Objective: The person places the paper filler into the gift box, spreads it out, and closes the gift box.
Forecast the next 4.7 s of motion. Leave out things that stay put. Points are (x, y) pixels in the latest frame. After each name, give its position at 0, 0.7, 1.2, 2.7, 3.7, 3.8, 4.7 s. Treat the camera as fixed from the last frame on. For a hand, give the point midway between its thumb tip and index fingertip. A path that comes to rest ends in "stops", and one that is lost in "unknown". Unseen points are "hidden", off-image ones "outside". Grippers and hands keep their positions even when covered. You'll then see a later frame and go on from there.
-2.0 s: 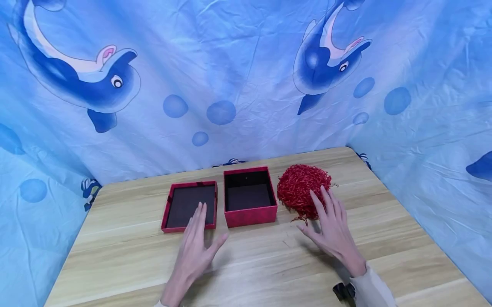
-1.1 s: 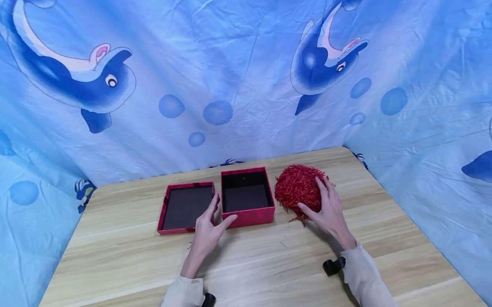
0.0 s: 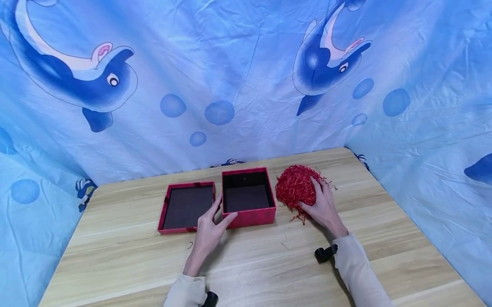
red shredded paper filler: (298, 188) (300, 186) (297, 180) (247, 182) (243, 186) (243, 187) (245, 190)
right hand: (303, 191) (308, 190) (307, 186) (255, 185) (245, 190) (245, 191) (249, 198)

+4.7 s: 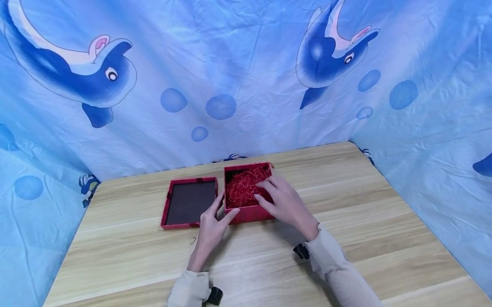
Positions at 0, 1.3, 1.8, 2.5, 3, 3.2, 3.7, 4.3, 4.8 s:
left hand: (226, 200) (225, 200) (225, 200) (226, 200) (226, 200) (225, 201) (226, 200) (226, 199) (217, 206)
right hand: (251, 194) (242, 183) (238, 183) (233, 194) (238, 201) (239, 202) (236, 188) (239, 184) (242, 211)

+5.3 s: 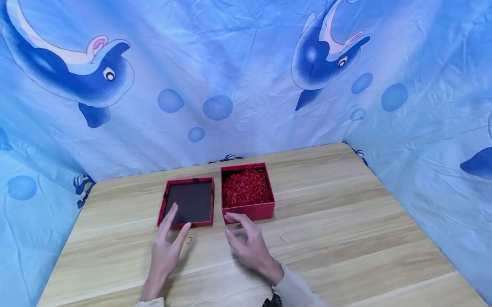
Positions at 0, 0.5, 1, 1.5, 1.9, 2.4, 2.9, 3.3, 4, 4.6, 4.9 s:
red gift box lid with bow: (188, 202) (188, 202) (188, 202) (187, 202) (186, 203) (183, 198) (181, 196) (181, 193) (186, 189) (205, 183) (214, 180)
left hand: (177, 217) (158, 220) (157, 220) (158, 221) (158, 220) (155, 217) (152, 215) (150, 214) (154, 210) (176, 204) (187, 199)
right hand: (221, 225) (208, 226) (201, 222) (199, 214) (199, 212) (198, 210) (198, 208) (196, 207) (202, 203) (222, 197) (231, 194)

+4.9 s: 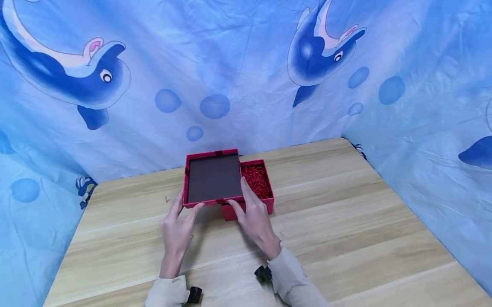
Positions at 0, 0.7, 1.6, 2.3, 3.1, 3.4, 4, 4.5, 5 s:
red gift box lid with bow: (213, 178) (228, 174) (240, 175) (243, 171) (237, 161) (239, 161) (240, 172) (245, 175) (243, 176)
left hand: (187, 198) (203, 191) (216, 192) (217, 189) (213, 177) (211, 177) (207, 183) (215, 185) (215, 189)
right hand: (230, 192) (245, 186) (257, 186) (265, 179) (259, 167) (263, 165) (263, 168) (265, 177) (264, 181)

